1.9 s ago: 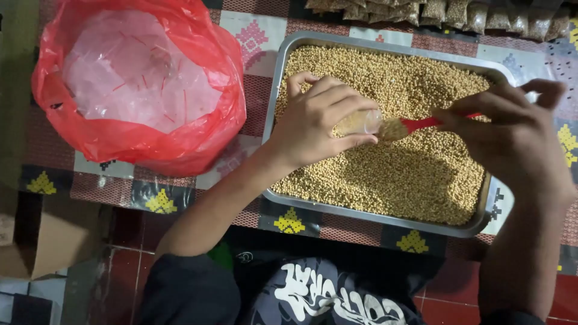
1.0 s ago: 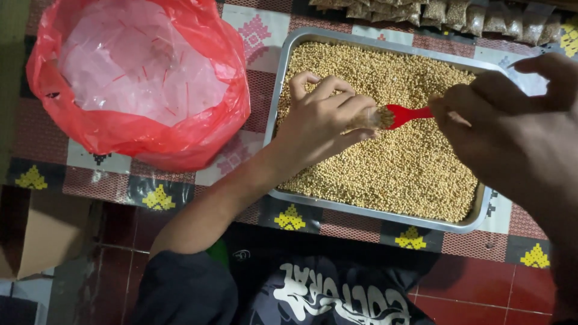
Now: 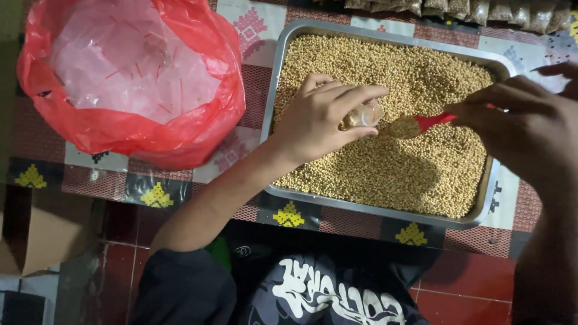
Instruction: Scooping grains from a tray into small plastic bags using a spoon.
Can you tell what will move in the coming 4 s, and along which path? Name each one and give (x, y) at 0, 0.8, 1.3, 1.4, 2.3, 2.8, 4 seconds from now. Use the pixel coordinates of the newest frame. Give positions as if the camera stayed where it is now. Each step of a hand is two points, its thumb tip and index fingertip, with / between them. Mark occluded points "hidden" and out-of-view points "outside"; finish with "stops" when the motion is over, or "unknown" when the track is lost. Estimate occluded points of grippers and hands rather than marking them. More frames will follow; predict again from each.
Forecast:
red plastic spoon: (443, 118) (426, 106) (461, 99) (426, 118) (414, 124) stops
small clear zip bag: (364, 115) (367, 119) (371, 108) (367, 105) (376, 120) (370, 123) (387, 123)
left hand: (373, 135)/(385, 94) (374, 134)/(384, 96) (346, 113)/(389, 94) (363, 104)/(386, 85) (367, 115)/(383, 68) (372, 116)/(388, 79) (378, 119)/(374, 119)
right hand: (455, 112)/(453, 113) (466, 88)/(440, 86) (473, 86)/(481, 91) (445, 120)/(435, 117) (396, 106)/(401, 116) (374, 122)/(377, 117) (389, 123)/(400, 118)

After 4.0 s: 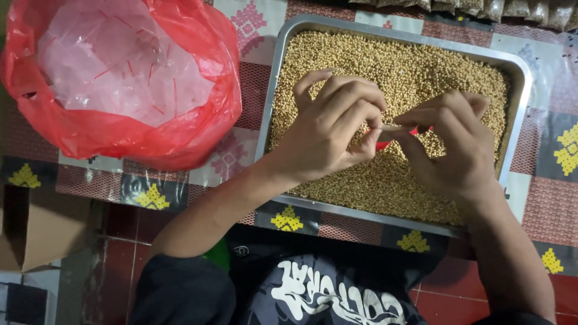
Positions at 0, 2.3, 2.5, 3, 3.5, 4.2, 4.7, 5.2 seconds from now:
small clear zip bag: hidden hidden hidden hidden hidden (142, 72) (315, 87) (401, 115)
left hand: (381, 126)/(376, 125) (327, 117)/(343, 132) (156, 45)/(165, 16) (142, 59)/(140, 48) (72, 22)/(61, 23) (150, 86)/(127, 50) (296, 76)/(269, 45) (410, 144)/(414, 81)

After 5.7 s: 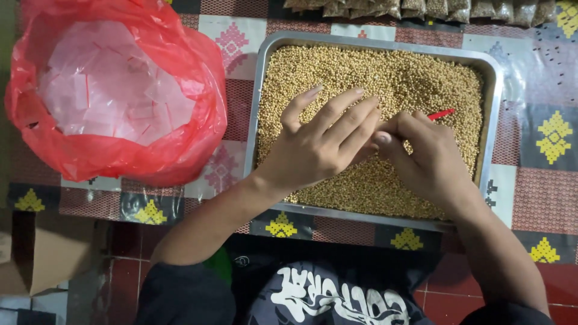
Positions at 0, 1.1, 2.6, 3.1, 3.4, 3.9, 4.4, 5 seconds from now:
red plastic spoon: (433, 116) (439, 122) (409, 127) (412, 128) (423, 116) (427, 110) (402, 132) (402, 132)
small clear zip bag: (377, 135) (360, 133) (350, 134) (356, 113) (355, 127) (353, 125) (367, 118) (370, 125)
left hand: (378, 126)/(377, 108) (372, 155)/(374, 112) (363, 153)/(360, 123) (359, 138)/(364, 106) (357, 141)/(359, 113) (362, 141)/(361, 119) (354, 132)/(382, 112) (353, 118)/(380, 121)
right hand: (379, 139)/(382, 141) (402, 150)/(383, 138) (442, 113)/(435, 117) (412, 140)/(390, 132) (443, 95)/(430, 107) (440, 98)/(436, 100) (405, 117)/(406, 111) (385, 127)/(393, 122)

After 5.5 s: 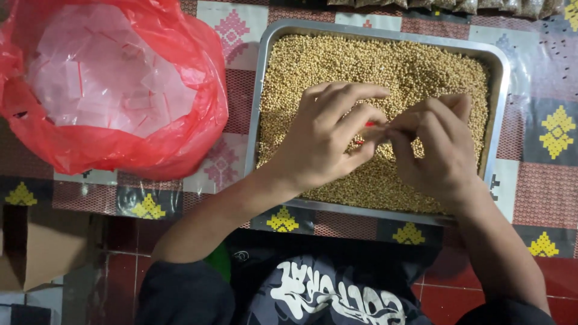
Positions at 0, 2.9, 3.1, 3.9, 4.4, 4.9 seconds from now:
small clear zip bag: hidden hidden hidden (56, 82) (329, 107) (385, 124)
left hand: (381, 140)/(378, 118) (164, 103)/(163, 74) (140, 81)/(143, 57) (67, 62)/(78, 58) (306, 95)/(297, 93) (387, 141)/(401, 85)
right hand: (395, 121)/(398, 128) outside/(569, 15) outside/(570, 19) (563, 29)/(548, 26) (437, 113)/(421, 95) (408, 127)/(410, 133)

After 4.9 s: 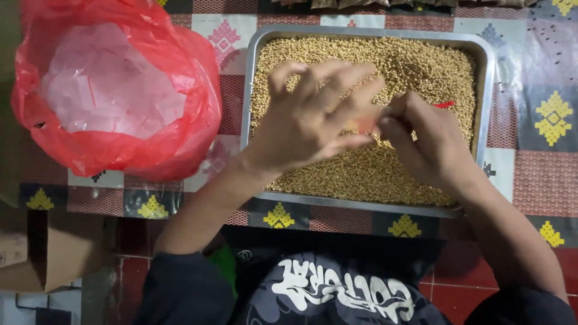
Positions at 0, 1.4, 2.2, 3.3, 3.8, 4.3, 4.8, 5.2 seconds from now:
red plastic spoon: (439, 106) (424, 115) (410, 106) (393, 111) (423, 95) (431, 89) (385, 114) (385, 114)
small clear zip bag: (366, 118) (350, 115) (343, 128) (340, 96) (349, 118) (345, 107) (343, 105) (352, 111)
left hand: (370, 135)/(373, 79) (360, 134)/(367, 93) (359, 147)/(357, 112) (348, 118)/(362, 97) (357, 136)/(355, 104) (352, 121)/(357, 98) (335, 115)/(366, 91) (340, 126)/(361, 102)
right hand: (389, 121)/(391, 126) (392, 143)/(367, 136) (431, 85)/(415, 96) (426, 112)/(399, 112) (444, 83)/(437, 81) (444, 75)/(438, 80) (371, 122)/(372, 102) (360, 121)/(364, 111)

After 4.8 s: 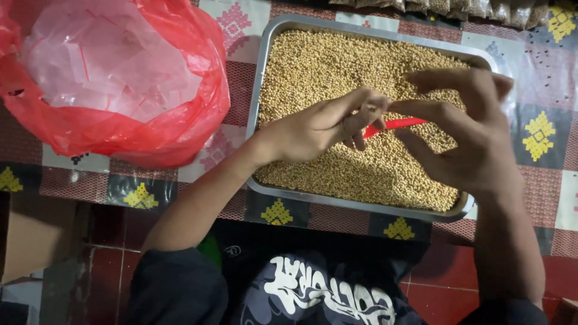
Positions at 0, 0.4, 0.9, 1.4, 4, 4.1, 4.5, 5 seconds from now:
small clear zip bag: (370, 110) (372, 117) (385, 116) (375, 126) hidden hidden hidden hidden
left hand: (367, 120)/(391, 98) (357, 130)/(381, 108) (378, 118)/(373, 106) (378, 126)/(371, 116) (64, 32)/(52, 20) (127, 30)/(118, 27) (379, 106)/(381, 88) (370, 95)/(391, 88)
right hand: (391, 129)/(396, 109) (378, 127)/(385, 117) (372, 122)/(387, 111) (375, 121)/(379, 127) unknown

